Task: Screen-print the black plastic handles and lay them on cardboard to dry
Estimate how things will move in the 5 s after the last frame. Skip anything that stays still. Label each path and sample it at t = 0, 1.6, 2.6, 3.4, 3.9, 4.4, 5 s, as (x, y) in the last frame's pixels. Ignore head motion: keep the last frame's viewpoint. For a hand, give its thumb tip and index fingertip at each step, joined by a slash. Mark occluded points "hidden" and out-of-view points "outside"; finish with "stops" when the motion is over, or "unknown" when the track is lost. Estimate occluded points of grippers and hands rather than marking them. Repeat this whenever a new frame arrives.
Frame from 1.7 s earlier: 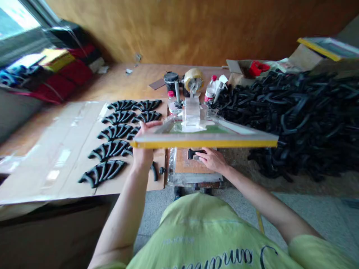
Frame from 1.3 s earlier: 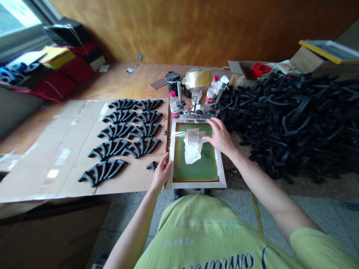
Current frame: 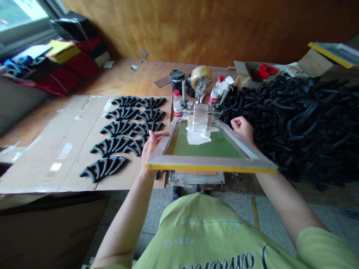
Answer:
screen-printing frame with green mesh: (203, 143) (198, 105) (200, 155) (196, 153) (198, 155) (215, 104) (212, 104)
wooden squeegee: (200, 118) (200, 118) (200, 118) (198, 139) (195, 136) hidden hidden
black plastic handle: hidden (225, 146) hidden hidden hidden (198, 154) (142, 172)
left hand: (152, 131)/(168, 135) (155, 150)/(155, 158) (165, 150)/(170, 151) (174, 163)/(171, 159) (171, 159)/(168, 154) (148, 105)/(164, 106) (150, 170)/(154, 173)
right hand: (228, 122)/(228, 122) (230, 150)/(226, 151) (225, 139)/(220, 139) (201, 158)/(200, 159) (196, 139)/(193, 127) (203, 154)/(208, 153) (230, 153)/(229, 153)

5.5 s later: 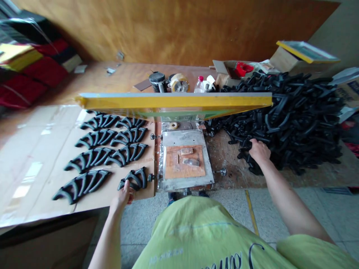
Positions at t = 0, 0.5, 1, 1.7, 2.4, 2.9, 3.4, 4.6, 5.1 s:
screen-printing frame with green mesh: (179, 107) (179, 107) (179, 107) (184, 158) (184, 156) (184, 156) (194, 125) (201, 103) (201, 103)
wooden squeegee: hidden hidden hidden (183, 137) (181, 142) (180, 142) (178, 108) stops
black plastic handle: (247, 146) (243, 150) (186, 157) hidden hidden hidden (188, 157) (121, 188) (119, 189)
black plastic handle: hidden hidden hidden hidden hidden hidden hidden (232, 137) (185, 157)
left hand: (130, 180)/(133, 191) (129, 174)/(130, 184) (131, 123)/(137, 125) (156, 167)/(154, 160) (160, 169)/(158, 164) (159, 169)/(156, 162) (120, 122)/(142, 122) (132, 180)/(137, 190) (135, 150)/(139, 153)
right hand: (253, 147)/(250, 141) (246, 149)/(243, 143) (192, 157)/(190, 157) (209, 132)/(209, 127) (192, 164)/(190, 167) (184, 157)/(179, 153) (202, 140)/(204, 140) (232, 138)/(230, 138) (189, 157)/(182, 156)

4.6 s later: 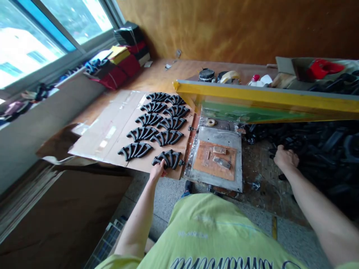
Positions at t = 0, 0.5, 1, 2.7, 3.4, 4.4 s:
screen-printing frame with green mesh: (252, 103) (252, 103) (222, 152) hidden (248, 112) (248, 112)
black plastic handle: (278, 152) (216, 155) hidden (219, 156) (178, 161) (177, 159)
left hand: (166, 159)/(167, 169) (178, 134)/(179, 138) (185, 138)/(191, 140) unknown
right hand: (277, 152)/(275, 152) (220, 157)/(214, 154) unknown

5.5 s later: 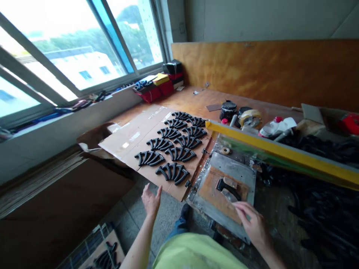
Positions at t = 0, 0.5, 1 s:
large cardboard sheet: (154, 143) (154, 143) (140, 136)
left hand: (160, 186)/(149, 183) (111, 156)/(111, 160) (110, 147)/(108, 147)

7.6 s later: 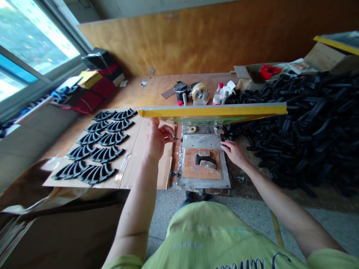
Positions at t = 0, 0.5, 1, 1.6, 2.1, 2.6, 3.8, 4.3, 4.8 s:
screen-printing frame with green mesh: (209, 115) (205, 159) (205, 158) (205, 158) (205, 158) (216, 119) (205, 113) (207, 151) (204, 158)
wooden squeegee: hidden (197, 141) (197, 144) (195, 146) (195, 144) (197, 108) (197, 108) (197, 108) (197, 143)
left hand: (150, 118)/(166, 119) (180, 166)/(177, 158) (181, 166)/(180, 159) (181, 166)/(180, 160) (180, 166)/(179, 159) (157, 120)/(170, 123) unknown
right hand: (222, 147)/(220, 144) (203, 146)/(200, 134) (204, 150)/(205, 148) (206, 165)/(204, 168) (199, 158)/(196, 153) (216, 149)/(220, 150) (226, 156)/(223, 148) (216, 155)/(212, 153) (200, 153)/(200, 152)

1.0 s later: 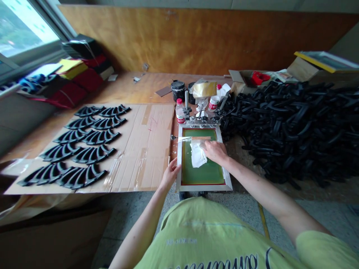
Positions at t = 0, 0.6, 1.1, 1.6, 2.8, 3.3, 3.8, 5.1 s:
screen-printing frame with green mesh: (203, 157) (202, 157) (203, 157) (215, 118) (205, 112) (207, 150) (202, 157) (217, 111)
wooden squeegee: (201, 142) (201, 143) (201, 141) (205, 105) (205, 105) (205, 105) (202, 141) hidden
black plastic handle: hidden hidden hidden hidden (225, 149) hidden hidden (204, 157)
left hand: (182, 165)/(179, 158) (182, 165)/(179, 159) (182, 164)/(178, 158) (165, 114)/(175, 119) unknown
right hand: (204, 148)/(205, 147) (207, 163)/(205, 166) (201, 156)/(197, 151) (216, 147)/(219, 149) (225, 154)/(221, 147) (216, 153)/(212, 151) (201, 151)/(200, 150) (211, 154)/(215, 153)

